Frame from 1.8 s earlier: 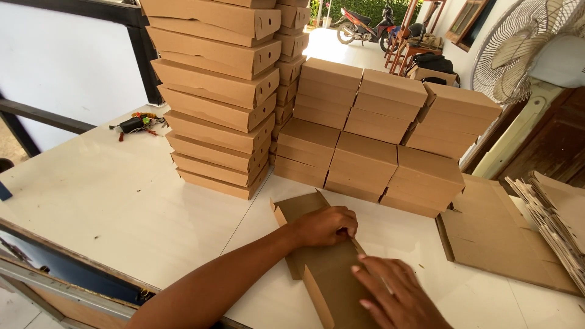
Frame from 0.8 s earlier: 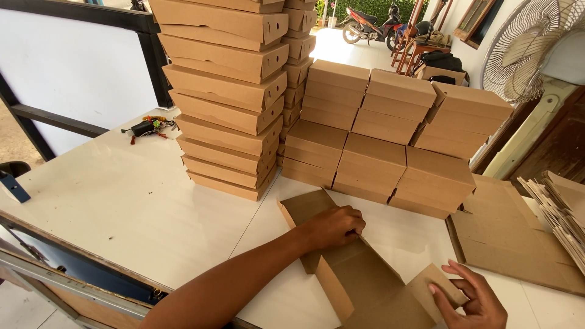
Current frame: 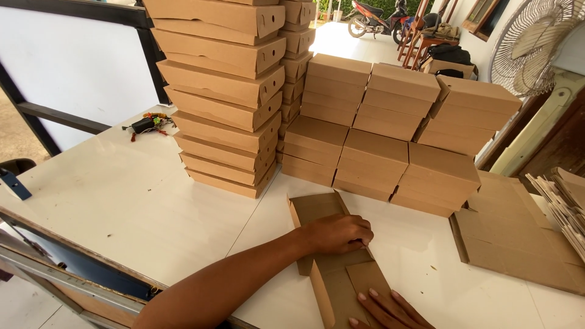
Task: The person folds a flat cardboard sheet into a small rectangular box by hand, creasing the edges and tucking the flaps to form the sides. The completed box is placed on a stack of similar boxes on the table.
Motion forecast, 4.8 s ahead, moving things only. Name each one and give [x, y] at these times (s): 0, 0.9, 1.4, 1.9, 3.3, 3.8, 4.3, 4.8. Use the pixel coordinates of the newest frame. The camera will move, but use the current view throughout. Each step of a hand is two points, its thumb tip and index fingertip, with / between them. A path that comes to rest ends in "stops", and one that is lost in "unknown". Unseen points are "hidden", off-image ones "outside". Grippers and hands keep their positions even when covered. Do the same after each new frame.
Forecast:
brown folding cardboard box: [340, 268] [342, 265] [341, 265] [343, 262] [334, 256] [335, 254] [345, 260] [348, 265]
left hand: [363, 243]/[359, 246] [369, 264]/[359, 256] [369, 265]/[366, 256] [368, 270]/[361, 254] [323, 311]/[327, 299] outside/[344, 292] outside/[347, 303] outside/[354, 290]
right hand: outside/[350, 314] [357, 328]/[357, 298] unknown

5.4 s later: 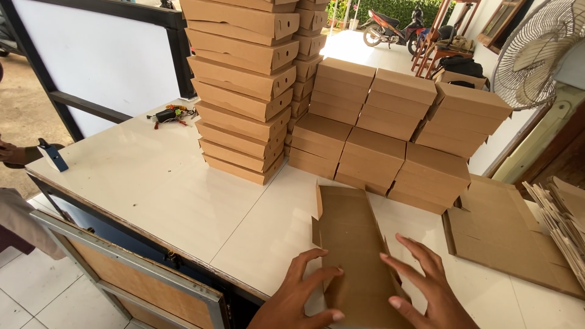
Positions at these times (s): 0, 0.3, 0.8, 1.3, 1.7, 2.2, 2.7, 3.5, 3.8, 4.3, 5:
brown folding cardboard box: [354, 256] [356, 247] [365, 254] [370, 258] [365, 261] [370, 259] [378, 254] [374, 240] [370, 238] [374, 247] [390, 255]
left hand: [343, 313]/[341, 274] [336, 269]/[325, 228] [332, 275]/[333, 234] [344, 265]/[327, 224] [335, 262]/[322, 230] [346, 267]/[345, 235] [355, 283]/[342, 253] [354, 264]/[340, 220] [346, 255]/[331, 215] [355, 250]/[346, 210] [373, 270]/[360, 224]
right hand: [391, 297]/[383, 256] [399, 271]/[391, 264] [404, 276]/[389, 262] [412, 284]/[419, 233] [406, 286]/[416, 234] [401, 285]/[412, 230] [414, 284]/[423, 231] [409, 281]/[415, 229] [402, 280]/[403, 237] [408, 287]/[400, 243] [412, 260]/[414, 250]

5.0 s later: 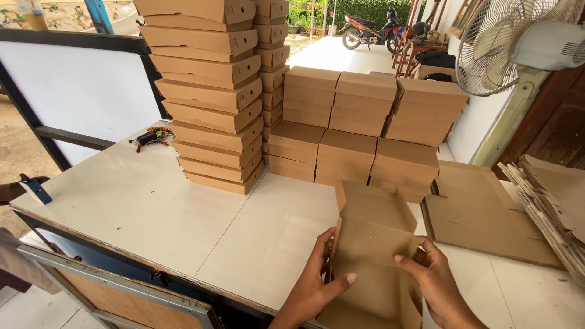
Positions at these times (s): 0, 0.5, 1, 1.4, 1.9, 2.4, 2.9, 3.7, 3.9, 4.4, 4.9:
brown folding cardboard box: [374, 255] [376, 261] [387, 262] [391, 250] [383, 238] [379, 256] [368, 236] [381, 267] stops
left hand: [354, 272]/[340, 228] [361, 253]/[343, 218] [355, 239]/[361, 229] [377, 241]/[376, 209] [337, 190]/[371, 199] [353, 246]/[341, 215] [349, 268]/[326, 215] [351, 251]/[349, 218] [348, 245]/[349, 212] [344, 233]/[356, 211] [331, 235]/[349, 210]
right hand: [397, 258]/[399, 246] [399, 253]/[401, 241] [402, 256]/[408, 239] [420, 241]/[417, 233] [419, 245]/[410, 237] [407, 237]/[390, 224] [397, 248]/[396, 221] [404, 240]/[403, 220] [424, 242]/[424, 211] [430, 254]/[440, 230] [422, 259]/[437, 217]

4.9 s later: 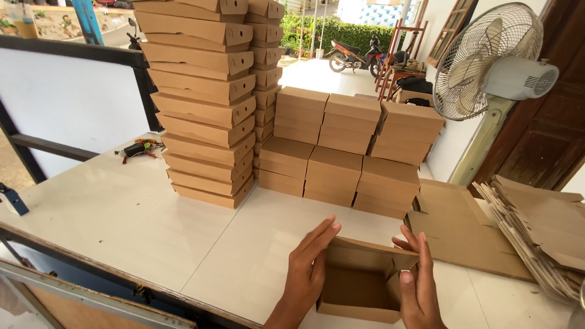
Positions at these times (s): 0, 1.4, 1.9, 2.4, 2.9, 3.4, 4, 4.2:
brown folding cardboard box: [366, 279] [371, 281] [369, 282] [365, 273] [369, 267] stops
left hand: [319, 250]/[337, 225] [325, 249]/[326, 251] [331, 236]/[336, 232] [316, 228]/[337, 216] [350, 239]/[365, 233] [342, 232]/[359, 223] [343, 233]/[356, 224] [346, 230]/[362, 219]
right hand: [408, 273]/[421, 232] [421, 274]/[419, 243] [420, 275]/[417, 251] [415, 277]/[414, 256] [407, 273]/[410, 252] [412, 272]/[414, 251] stops

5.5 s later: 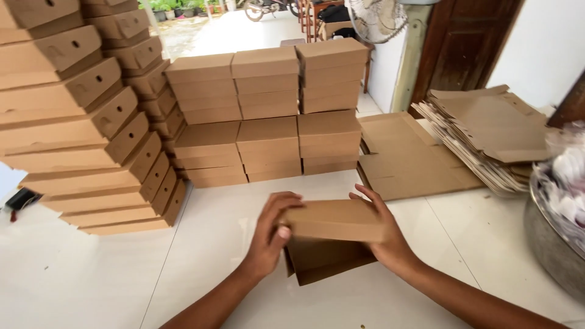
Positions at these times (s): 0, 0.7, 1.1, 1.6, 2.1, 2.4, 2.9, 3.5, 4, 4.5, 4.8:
brown folding cardboard box: [333, 238] [338, 222] [334, 219] [324, 221] [314, 226] [321, 228] [320, 223] [318, 223] [322, 219] stops
left hand: [284, 228]/[304, 206] [298, 221]/[296, 213] [289, 223]/[296, 210] [294, 214]/[288, 197] [289, 220]/[289, 199] [294, 224]/[304, 201] [291, 217]/[304, 196] [287, 219]/[301, 197] [287, 232]/[301, 196] [303, 260]/[316, 205] [299, 244]/[313, 201]
right hand: [347, 230]/[356, 187] [369, 206]/[366, 199] [376, 200]/[373, 206] [360, 227]/[356, 187] [360, 254]/[344, 223] [367, 240]/[355, 224] [364, 234]/[355, 218] [368, 236]/[353, 222] [373, 227]/[357, 215] [375, 227]/[358, 214] [364, 234]/[356, 212]

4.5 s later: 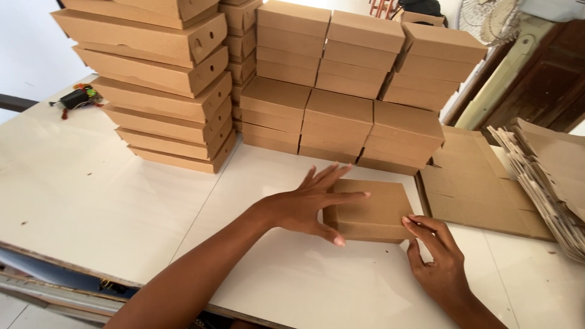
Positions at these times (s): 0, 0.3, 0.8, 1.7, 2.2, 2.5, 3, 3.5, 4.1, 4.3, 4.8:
brown folding cardboard box: [368, 210] [369, 209] [377, 209] [383, 200] [383, 197] [385, 197] [388, 195] [386, 193] [385, 195] [381, 198] [374, 192]
left hand: [344, 245]/[369, 196] [341, 228]/[365, 191] [356, 228]/[367, 176] [347, 200]/[359, 179] [348, 194]/[358, 180] [350, 196]/[347, 186] [355, 196]/[362, 177] [351, 192]/[355, 183] [357, 199]/[356, 193] [352, 182]/[355, 176] [326, 150]/[328, 160]
right hand: [418, 237]/[407, 219] [404, 240]/[404, 217] [405, 235]/[409, 217] [412, 227]/[415, 217] [410, 224]/[414, 211] [413, 222]/[419, 209] [415, 221]/[423, 204] [413, 220]/[423, 198] [415, 222]/[422, 208] [413, 223]/[419, 211] [416, 218]/[423, 204]

